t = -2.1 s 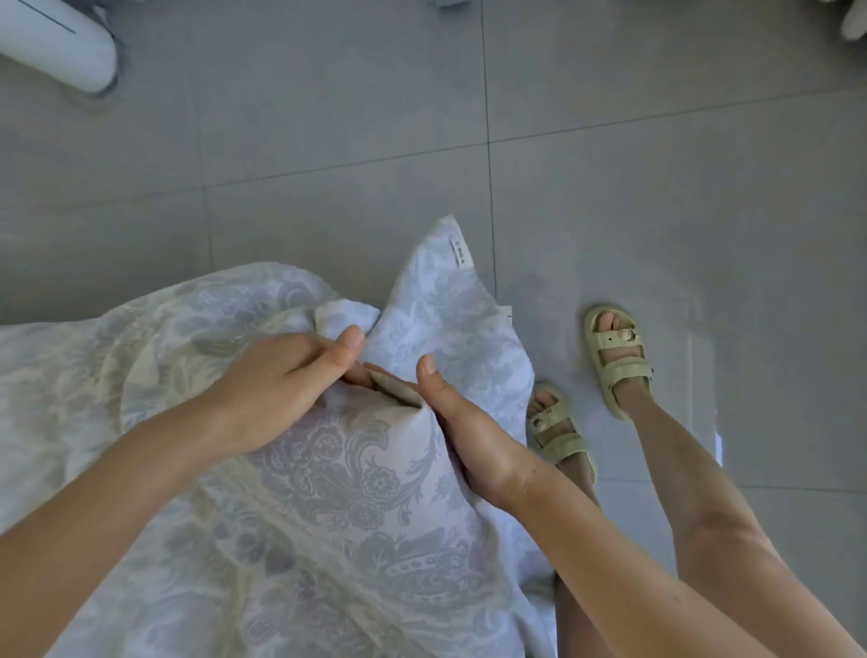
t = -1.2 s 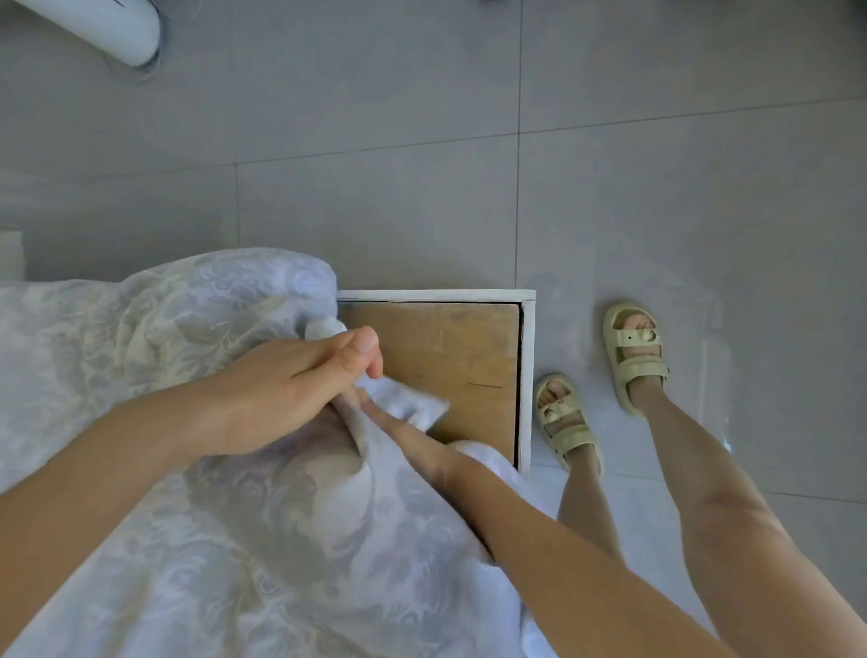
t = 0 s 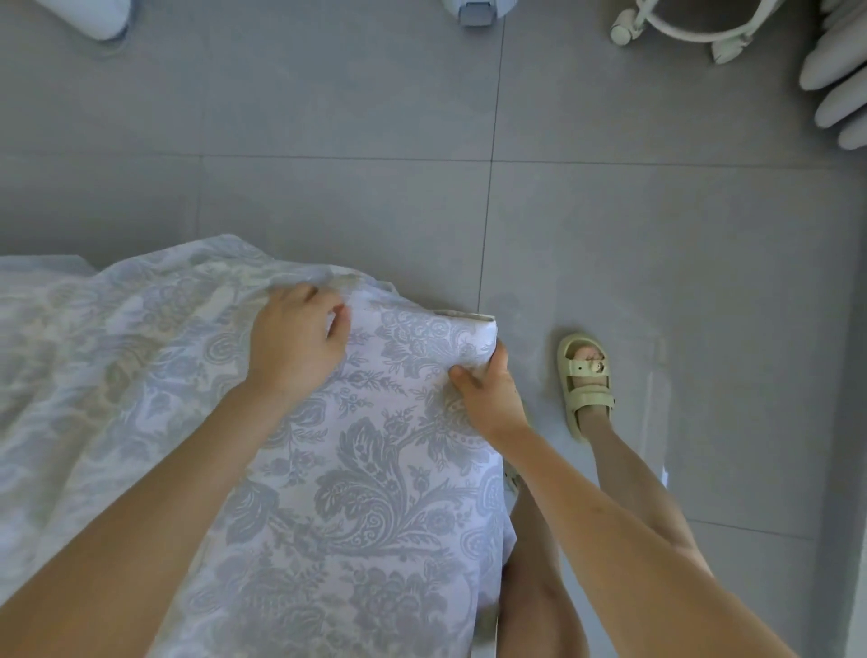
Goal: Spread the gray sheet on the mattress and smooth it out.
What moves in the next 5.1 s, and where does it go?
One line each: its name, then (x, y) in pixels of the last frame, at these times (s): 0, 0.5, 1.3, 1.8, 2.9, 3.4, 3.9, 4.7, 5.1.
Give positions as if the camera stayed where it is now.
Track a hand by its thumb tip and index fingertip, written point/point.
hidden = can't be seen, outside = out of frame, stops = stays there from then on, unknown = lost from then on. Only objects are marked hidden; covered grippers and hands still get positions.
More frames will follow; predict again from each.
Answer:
gray floral patterned bed sheet: (278, 475) (279, 490) (215, 458) (215, 458) (196, 378) (200, 386) (210, 408) outside outside
left hand: (337, 311)/(333, 316) (360, 391)/(359, 392) (352, 340)/(357, 347) (220, 336)/(247, 349) (336, 272)/(324, 321) (312, 254)/(323, 328) (328, 268)/(320, 322) outside outside
right hand: (452, 366)/(478, 342) (485, 411)/(454, 438) (512, 299)/(494, 342) (370, 183)/(388, 216) (321, 286)/(335, 330) (384, 259)/(381, 284) (327, 286)/(340, 339) outside/(33, 169) outside

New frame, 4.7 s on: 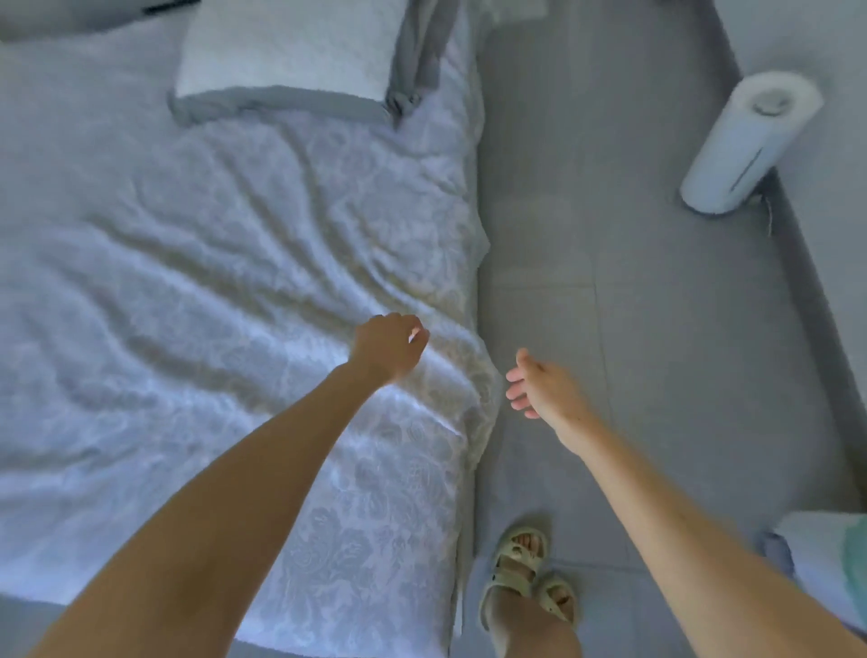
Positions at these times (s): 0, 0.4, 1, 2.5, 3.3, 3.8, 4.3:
gray floral patterned bed sheet: (230, 326) (230, 326) (230, 326) (230, 326) outside outside outside
left hand: (423, 327)/(417, 333) (290, 221)/(298, 236) (344, 27)/(346, 57) outside outside outside outside
right hand: (520, 350)/(504, 381) (415, 174)/(425, 210) outside outside outside outside outside

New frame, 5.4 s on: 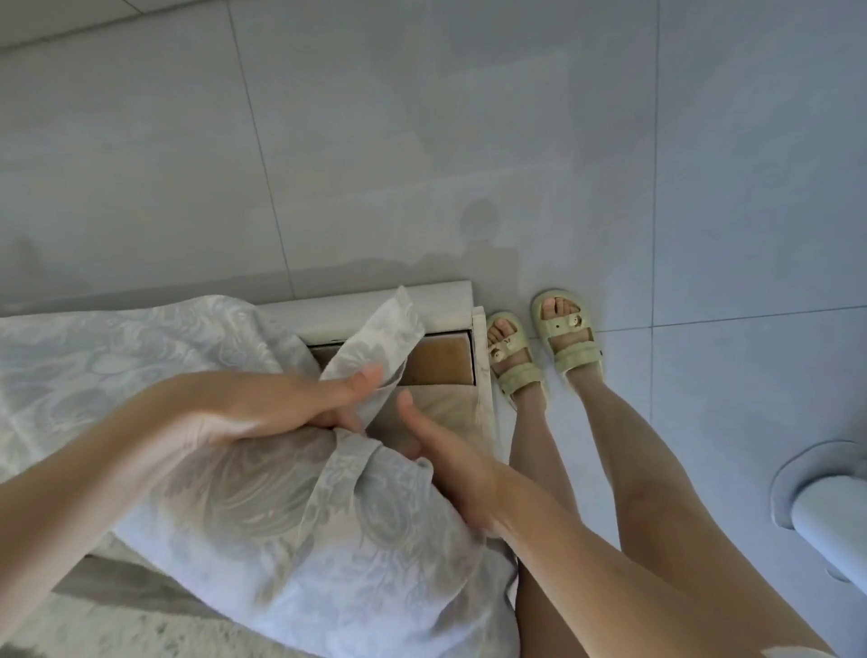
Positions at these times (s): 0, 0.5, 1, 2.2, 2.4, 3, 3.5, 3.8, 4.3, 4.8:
gray floral patterned bed sheet: hidden hidden (286, 474) (266, 467) (256, 463) (260, 448) (230, 450) outside stops

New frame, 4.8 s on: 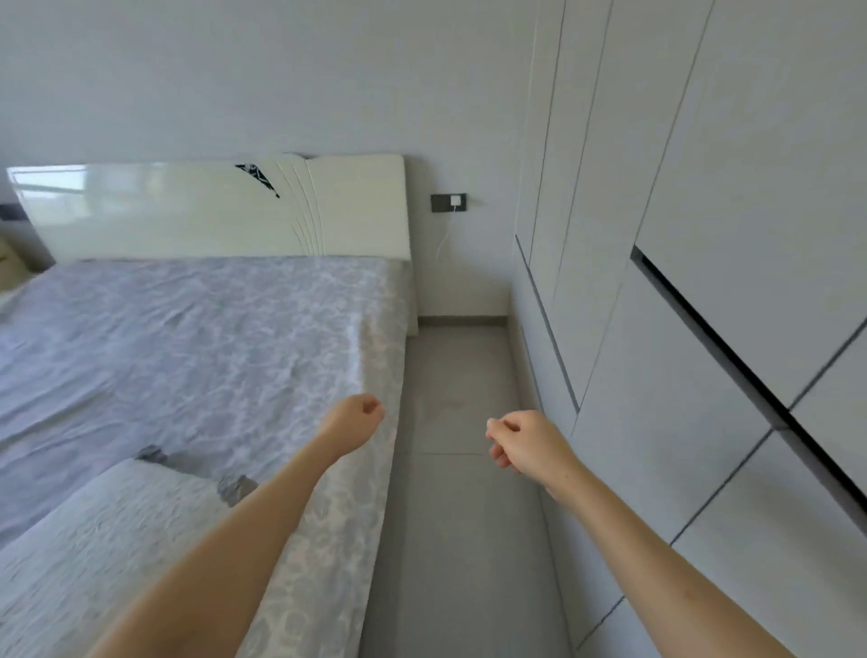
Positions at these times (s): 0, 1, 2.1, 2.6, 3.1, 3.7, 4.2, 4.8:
gray floral patterned bed sheet: (203, 373) (203, 373) (203, 373) (352, 264) (352, 255) (362, 261) (364, 258) (371, 241)
left hand: (382, 405)/(382, 416) (377, 235)/(370, 232) (366, 252)/(364, 256) (368, 262)/(367, 266) (366, 256)/(368, 258) (391, 257)/(388, 268) (388, 254)/(388, 263) (388, 234)/(386, 244)
right hand: (490, 421)/(494, 450) (449, 245)/(446, 251) (404, 259)/(406, 271) (404, 267)/(403, 265) (403, 266)/(401, 263) (400, 265)/(398, 271) (402, 263)/(394, 266) (389, 246)/(381, 252)

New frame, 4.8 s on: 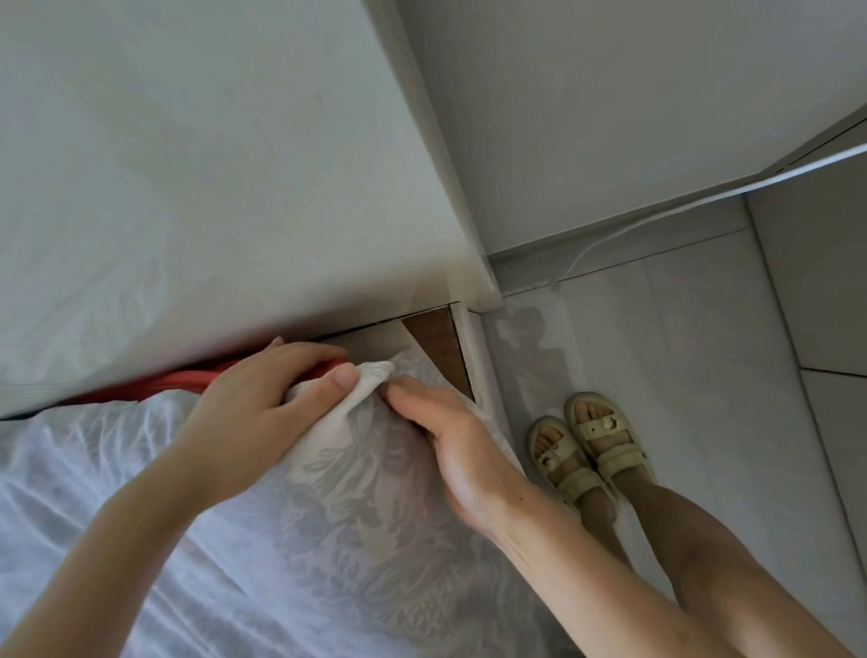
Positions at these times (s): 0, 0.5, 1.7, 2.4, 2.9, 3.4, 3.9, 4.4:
gray floral patterned bed sheet: (284, 543) (233, 616) (232, 536) (283, 556) (331, 530) (317, 543) (327, 558) (274, 630)
left hand: (348, 372)/(362, 368) (284, 386)/(323, 389) (342, 392)/(332, 377) (364, 384)/(352, 354) (427, 499)/(410, 456) (421, 503)/(402, 457) (430, 475)/(418, 434) (433, 493)/(419, 442)
right hand: (390, 389)/(360, 403) (404, 390)/(330, 451) (411, 331)/(412, 320) (522, 397)/(509, 419) (506, 442)/(485, 439) (488, 411)/(449, 432) (505, 392)/(463, 427) (472, 377)/(453, 407)

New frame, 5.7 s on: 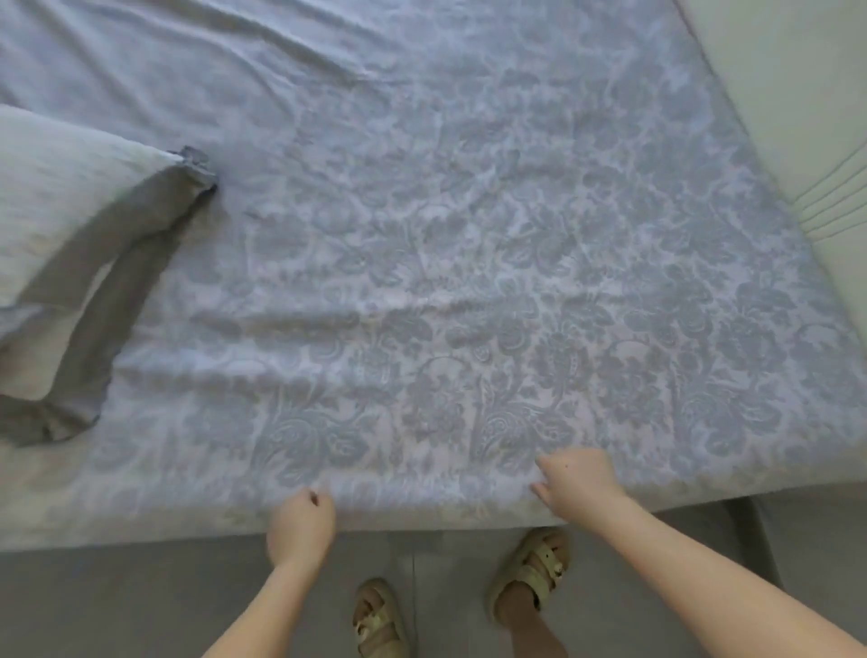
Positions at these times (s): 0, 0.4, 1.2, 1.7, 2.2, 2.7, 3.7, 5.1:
gray floral patterned bed sheet: (447, 271) (419, 278) (372, 312) (353, 273) (298, 164) (298, 164) (422, 305) (559, 314)
left hand: (314, 494)/(322, 522) (258, 517)/(270, 518) (227, 541)/(232, 560) (161, 551)/(158, 560) outside outside (233, 459)/(237, 442) (754, 499)/(726, 469)
right hand: (527, 477)/(552, 477) (443, 486)/(440, 488) (354, 491)/(364, 497) (306, 470)/(327, 460) (126, 343)/(162, 345) (16, 317)/(63, 316) (422, 501)/(416, 452) (654, 518)/(661, 499)

